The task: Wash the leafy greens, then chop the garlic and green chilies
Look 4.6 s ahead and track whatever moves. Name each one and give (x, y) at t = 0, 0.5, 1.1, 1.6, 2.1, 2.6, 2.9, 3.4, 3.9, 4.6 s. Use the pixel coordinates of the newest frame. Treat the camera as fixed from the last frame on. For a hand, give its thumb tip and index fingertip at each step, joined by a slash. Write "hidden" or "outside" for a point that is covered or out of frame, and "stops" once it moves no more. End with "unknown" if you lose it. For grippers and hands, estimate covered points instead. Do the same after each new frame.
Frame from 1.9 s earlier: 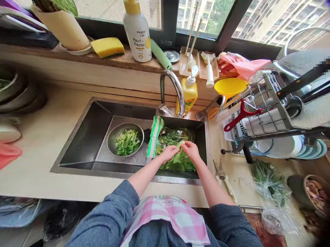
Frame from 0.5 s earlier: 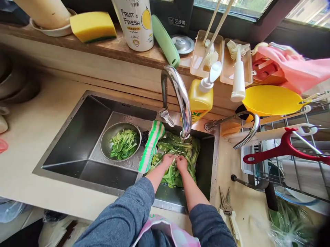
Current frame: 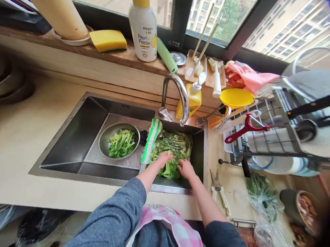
white-handled kitchen shears: (218, 189) (218, 189) (218, 189) (218, 189) (217, 190) (186, 179) (184, 179) (219, 185) stops
bunch of leafy greens: (171, 166) (168, 169) (162, 162) (170, 168) (168, 171) (169, 177) (168, 176) (168, 170) (171, 162) (171, 165)
left hand: (175, 153)/(172, 154) (173, 154)/(171, 156) (167, 146)/(166, 147) (178, 159)/(175, 157) (174, 157)/(174, 158) (178, 165)/(176, 167) (177, 166)/(174, 168) (176, 159)/(176, 158) (174, 154)/(174, 154) (171, 151)/(171, 153)
right hand: (179, 163)/(178, 159) (174, 169)/(172, 163) (169, 161)/(168, 161) (172, 167)/(171, 166) (211, 196)/(227, 191) (188, 192)/(187, 177) (186, 192)/(183, 180) (215, 196)/(225, 188) (172, 154)/(174, 153) (172, 153)/(171, 153)

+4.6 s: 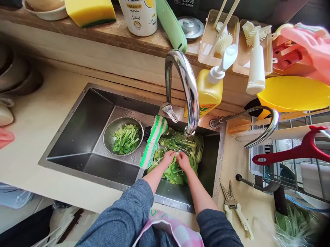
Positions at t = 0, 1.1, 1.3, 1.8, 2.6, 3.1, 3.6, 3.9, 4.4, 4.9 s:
left hand: (176, 153)/(176, 155) (178, 154)/(176, 151) (178, 151)/(177, 152) (177, 157)/(178, 153) (176, 152)/(177, 155) (179, 158)/(180, 152) (173, 155)/(173, 157) (168, 150)/(169, 152) (174, 154)/(176, 152) (172, 153)/(176, 155)
right hand: (177, 155)/(176, 155) (176, 151)/(175, 150) (176, 151)/(177, 152) (175, 150)/(176, 150) (179, 150)/(180, 148) (182, 151)/(182, 151) (182, 153)/(183, 153) (168, 168)/(170, 163) (175, 153)/(174, 154) (173, 160)/(174, 155)

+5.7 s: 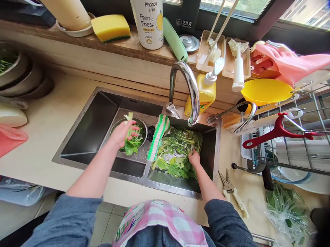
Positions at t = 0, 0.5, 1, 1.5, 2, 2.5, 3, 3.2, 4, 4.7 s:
white-handled kitchen shears: (229, 190) (229, 190) (229, 190) (229, 190) (229, 192) (197, 185) (194, 187) (193, 187) (227, 192) (228, 189)
bunch of leafy greens: hidden (185, 141) (181, 142) (177, 154) (175, 160) (179, 179) (176, 181) (177, 179) (178, 172) (179, 160)
left hand: (133, 121)/(135, 123) (153, 137)/(154, 131) (176, 152)/(178, 149) (180, 146)/(180, 140) (170, 148)/(175, 145) (186, 179)/(187, 175) (187, 179)/(183, 177) (187, 177)/(183, 175) (186, 167)/(188, 162) (184, 148)/(181, 146)
right hand: (188, 155)/(189, 153) (190, 138)/(189, 142) (186, 138)/(189, 140) (187, 161)/(187, 158) (226, 201)/(237, 194) (200, 199)/(199, 184) (194, 198)/(192, 188) (192, 195)/(191, 189) (222, 197)/(238, 194) unknown

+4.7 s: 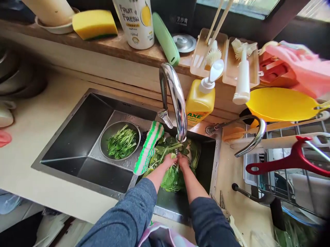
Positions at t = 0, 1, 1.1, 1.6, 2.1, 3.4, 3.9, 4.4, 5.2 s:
bunch of leafy greens: (173, 173) (175, 171) (174, 171) (169, 169) (173, 174) (173, 174) (174, 174) (173, 177) (178, 181)
left hand: (179, 158)/(176, 157) (182, 159)/(179, 156) (182, 159)/(179, 155) (174, 154)/(170, 154) (177, 156)/(175, 156) (173, 154)/(173, 156) (174, 158)/(176, 154) (168, 165)/(171, 157) (181, 176)/(181, 161)

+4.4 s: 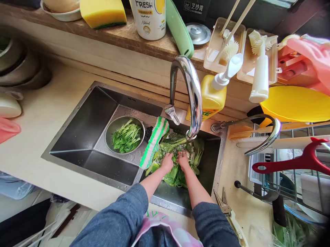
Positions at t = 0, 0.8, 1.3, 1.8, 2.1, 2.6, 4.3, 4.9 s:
white-handled kitchen shears: (227, 213) (227, 213) (227, 213) (227, 213) (227, 213) (227, 213) (189, 202) (187, 195)
bunch of leafy greens: (175, 172) (181, 176) (136, 161) (121, 142) stops
bunch of leafy greens: hidden hidden hidden hidden (178, 168) (164, 167) (169, 202) (170, 197)
left hand: (172, 160)/(175, 152) (186, 172)/(186, 157) (134, 149)/(141, 137) (144, 140)/(145, 132) (182, 164)/(186, 152) (162, 154)/(167, 149) (182, 204)/(176, 203) (182, 197)/(177, 194)
right hand: (181, 152)/(182, 151) (184, 166)/(184, 158) (174, 156)/(173, 155) unknown

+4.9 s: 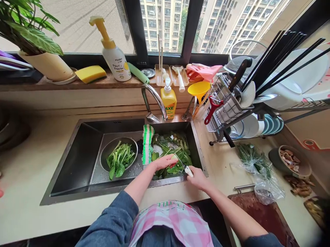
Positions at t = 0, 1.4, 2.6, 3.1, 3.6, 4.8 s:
white-handled kitchen shears: (187, 169) (221, 171) stops
bunch of leafy greens: (172, 165) (170, 156) (171, 158) (171, 158) (170, 159) (168, 159)
left hand: (178, 160)/(176, 163) (169, 144)/(169, 145) unknown
right hand: (191, 177)/(189, 174) (183, 148)/(185, 150) (168, 143)/(170, 147) (169, 145)/(169, 147) (166, 147)/(168, 147) (168, 150)/(166, 147)

